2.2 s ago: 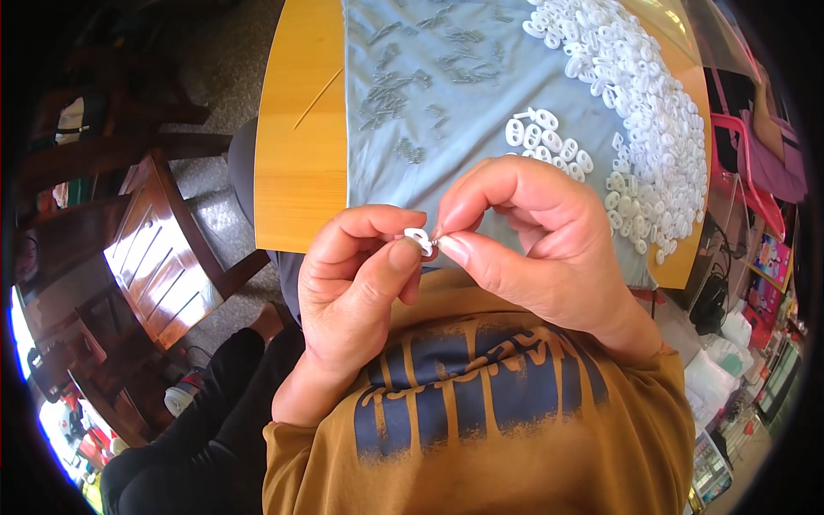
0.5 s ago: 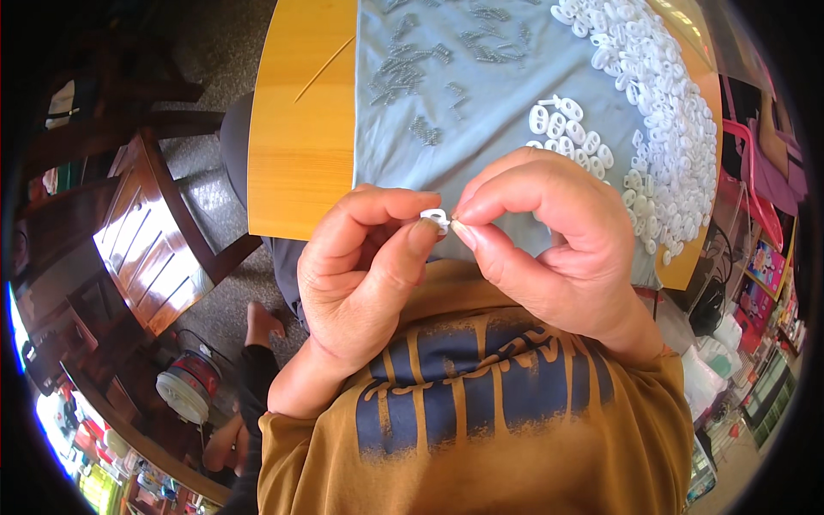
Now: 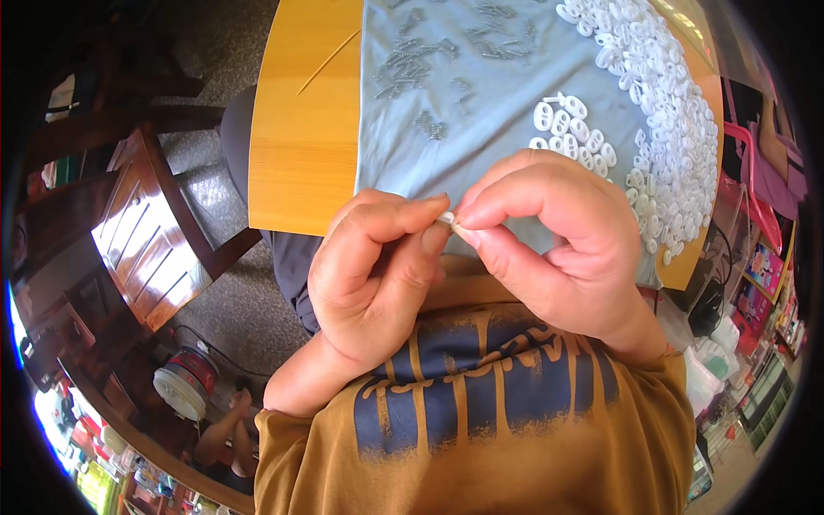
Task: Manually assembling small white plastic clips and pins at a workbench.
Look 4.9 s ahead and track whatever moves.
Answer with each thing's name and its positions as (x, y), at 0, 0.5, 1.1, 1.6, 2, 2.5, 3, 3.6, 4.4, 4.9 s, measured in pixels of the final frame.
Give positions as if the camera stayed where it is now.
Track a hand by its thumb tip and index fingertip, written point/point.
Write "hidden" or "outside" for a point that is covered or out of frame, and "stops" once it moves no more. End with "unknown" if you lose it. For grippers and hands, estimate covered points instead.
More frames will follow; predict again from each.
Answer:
white plastic clip insert with pin: (447, 219) (443, 225) (442, 226) (422, 224) (398, 205) (444, 216) (472, 206) (460, 203) (445, 246) (432, 315)
small metal spring: (455, 224) (455, 217) (458, 226) (440, 224) (413, 201) (463, 214) (491, 202) hidden hidden hidden
white oval plastic clip shell: hidden hidden hidden hidden (523, 188) (542, 198) (503, 196) (486, 193) (523, 231) (545, 329)
left hand: (436, 232)/(436, 209) (428, 236)/(435, 210) (426, 242)/(429, 204) (403, 235)/(404, 204) (382, 215)/(382, 181) (420, 225)/(425, 191) (448, 216)/(453, 183) (443, 209)/(447, 185) (432, 249)/(431, 225) (415, 322)/(415, 303)
right hand: (482, 227)/(477, 221) (480, 219)/(480, 211) (478, 233)/(480, 220) (509, 220)/(520, 206) (544, 197)/(538, 169) (545, 217)/(549, 184) (516, 221)/(515, 192) (518, 221)/(496, 193) (531, 256)/(501, 199) (566, 341)/(535, 285)

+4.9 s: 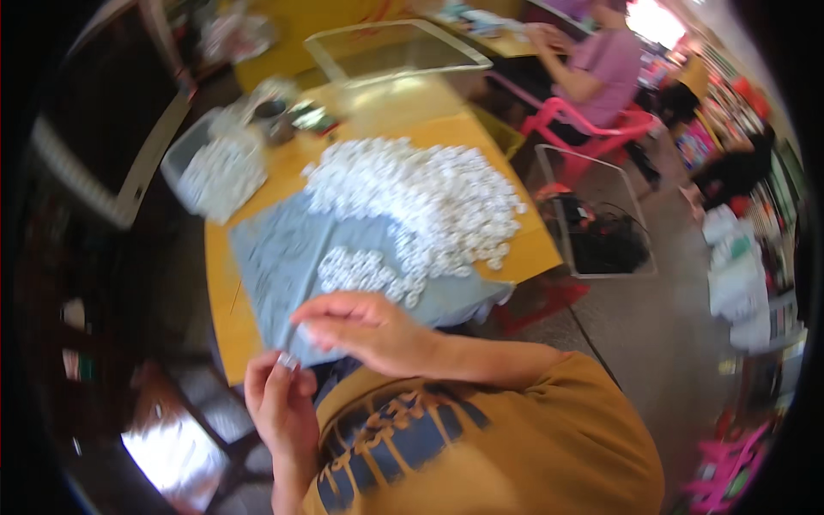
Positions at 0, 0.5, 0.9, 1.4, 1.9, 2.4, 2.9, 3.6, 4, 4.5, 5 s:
white plastic clip insert with pin: (287, 362) (305, 354) (310, 357) (315, 354) (317, 353) (328, 358) (332, 360) stops
white oval plastic clip shell: (309, 335) (318, 331) (319, 345) (323, 342) (321, 346) (322, 349) (325, 351) (331, 352) (333, 352) (333, 354) (335, 359)
left hand: (279, 365)/(276, 357) (297, 361)/(294, 345) (304, 363)/(299, 346) (311, 360)/(307, 344) (315, 362)/(311, 343) (326, 372)/(315, 340) (331, 376)/(319, 341) (332, 373)/(317, 341) (333, 377)/(316, 343) (341, 378)/(322, 343) (344, 379)/(327, 351)
right hand: (315, 332)/(294, 321) (328, 326)/(305, 312) (328, 345)/(306, 330) (331, 342)/(311, 329) (331, 347)/(305, 332) (338, 351)/(304, 330) (339, 366)/(306, 332) (338, 374)/(321, 346) (338, 372)/(319, 342) (338, 369)/(318, 346) (336, 370)/(321, 353)

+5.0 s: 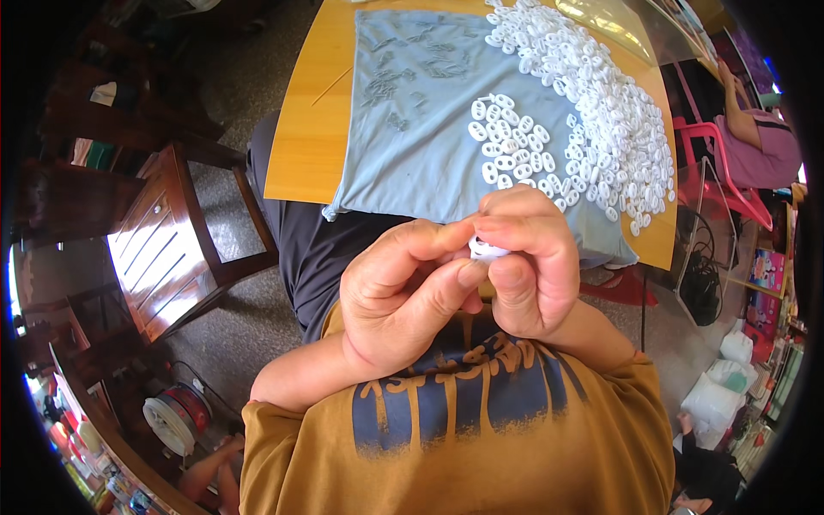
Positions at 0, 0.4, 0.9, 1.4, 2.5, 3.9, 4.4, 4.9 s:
white plastic clip insert with pin: (487, 252) (477, 235) (411, 131) hidden hidden hidden hidden hidden
white oval plastic clip shell: (488, 246) (478, 230) (412, 130) hidden hidden hidden hidden hidden
left hand: (471, 275)/(473, 224) (455, 258)/(459, 210) (390, 130)/(394, 114) (408, 1)/outside (545, 123)/(560, 113) (420, 172)/(427, 149) stops
right hand: (491, 266)/(484, 228) (477, 238)/(473, 205) (472, 188)/(466, 151) (446, 224)/(449, 205) (426, 256)/(427, 246) (475, 83)/(484, 81) (472, 82)/(480, 87) (478, 77)/(474, 71)

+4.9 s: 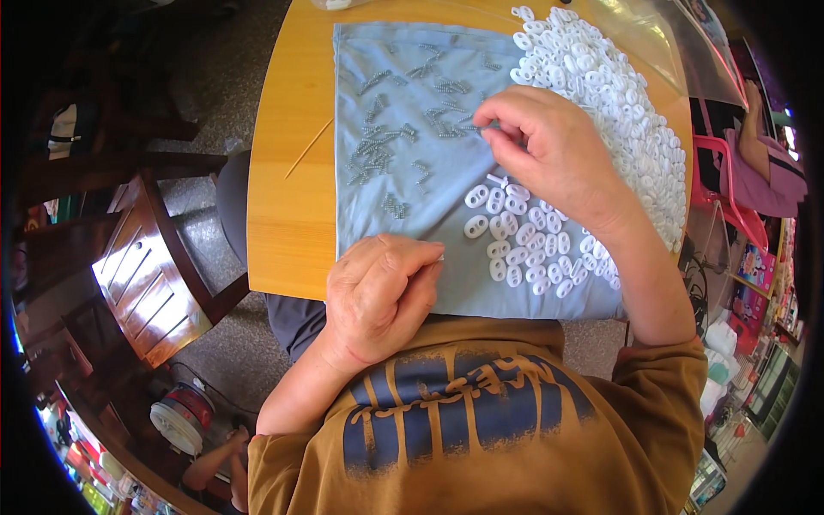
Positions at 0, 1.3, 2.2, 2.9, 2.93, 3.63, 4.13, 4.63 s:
white plastic clip insert with pin: (440, 257) (447, 253) (450, 259) (448, 263) (445, 262) (403, 251) (439, 269) (430, 271)
small metal spring: (479, 127) (463, 261) (459, 264) (461, 268) (459, 263) (417, 248) (456, 271) (447, 270)
white oval plastic clip shell: (476, 227) (476, 227) hidden hidden hidden (468, 219) (464, 258) (471, 249)
left hand: (426, 262)/(434, 249) (441, 273)/(438, 234) (444, 280)/(440, 252) (435, 280)/(435, 256) (431, 277)/(431, 252) (390, 258)/(387, 236) (422, 276)/(427, 251) (414, 279)/(416, 257)
right hand: (498, 134)/(494, 125) (485, 260)/(480, 242) (482, 265)/(480, 262) (481, 275)/(480, 259) (481, 273)/(482, 252) (487, 226)/(490, 223) (480, 276)/(456, 256) (488, 270)/(457, 241)

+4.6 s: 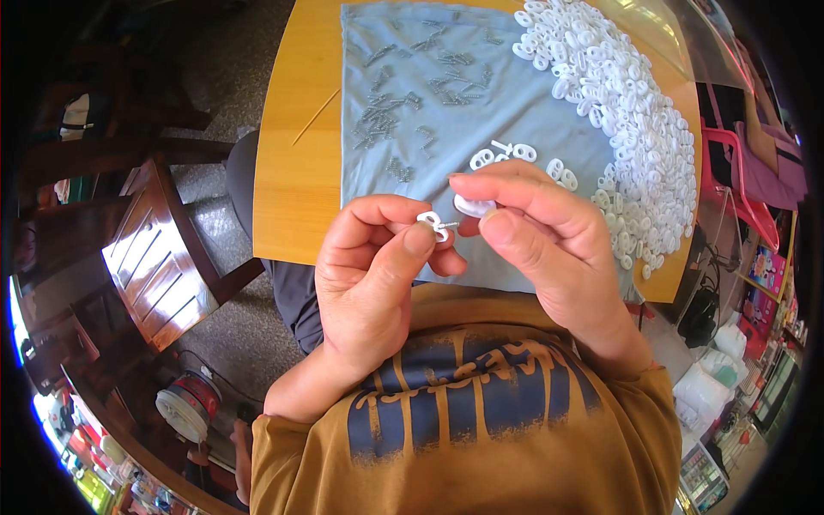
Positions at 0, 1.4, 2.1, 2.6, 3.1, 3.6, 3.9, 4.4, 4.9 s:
white plastic clip insert with pin: (433, 225) (431, 218) (434, 225) (434, 221) (439, 233) (467, 262) (474, 265) (476, 272) (486, 271)
white oval plastic clip shell: (474, 205) (457, 198) (457, 200) (448, 211) (445, 218) (471, 243) (473, 250) (476, 262) (486, 262)
left hand: (416, 234)/(418, 212) (424, 233)/(413, 208) (426, 242)/(415, 216) (429, 237)/(415, 216) (438, 253)/(414, 179) (450, 282)/(444, 208) (455, 288)/(448, 219) (464, 287)/(450, 237) (472, 286)/(451, 235)
right hand: (491, 224)/(460, 194) (484, 202)/(476, 175) (482, 206)/(469, 178) (462, 222)/(465, 199) (461, 247)/(447, 199) (475, 279)/(458, 216) (486, 285)/(461, 221) (483, 286)/(461, 240) (499, 287)/(471, 229)

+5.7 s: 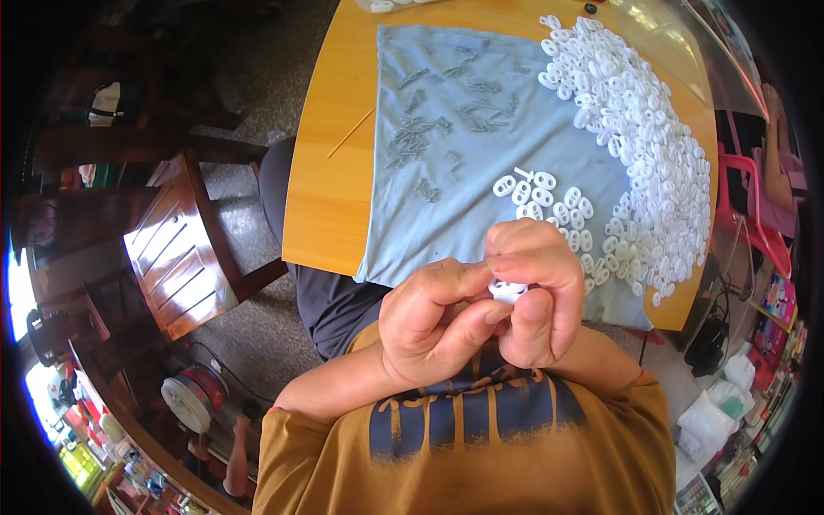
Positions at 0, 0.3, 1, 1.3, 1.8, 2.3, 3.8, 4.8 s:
white plastic clip insert with pin: (507, 294) (508, 291) (505, 262) (467, 182) hidden hidden hidden hidden
white oval plastic clip shell: (507, 288) (508, 289) (505, 260) (468, 180) hidden hidden hidden hidden
left hand: (501, 307)/(489, 277) (499, 304)/(486, 272) (489, 281)/(489, 249) (455, 198)/(451, 163) (493, 8)/outside (598, 77)/(571, 27) (576, 184)/(603, 132) (559, 46)/(557, 36)
right hand: (518, 309)/(497, 262) (524, 306)/(500, 266) (514, 269)/(502, 242) (501, 271)/(532, 198) (469, 307)/(463, 286) (450, 320)/(439, 303) (421, 337)/(408, 324) (423, 335)/(411, 321)

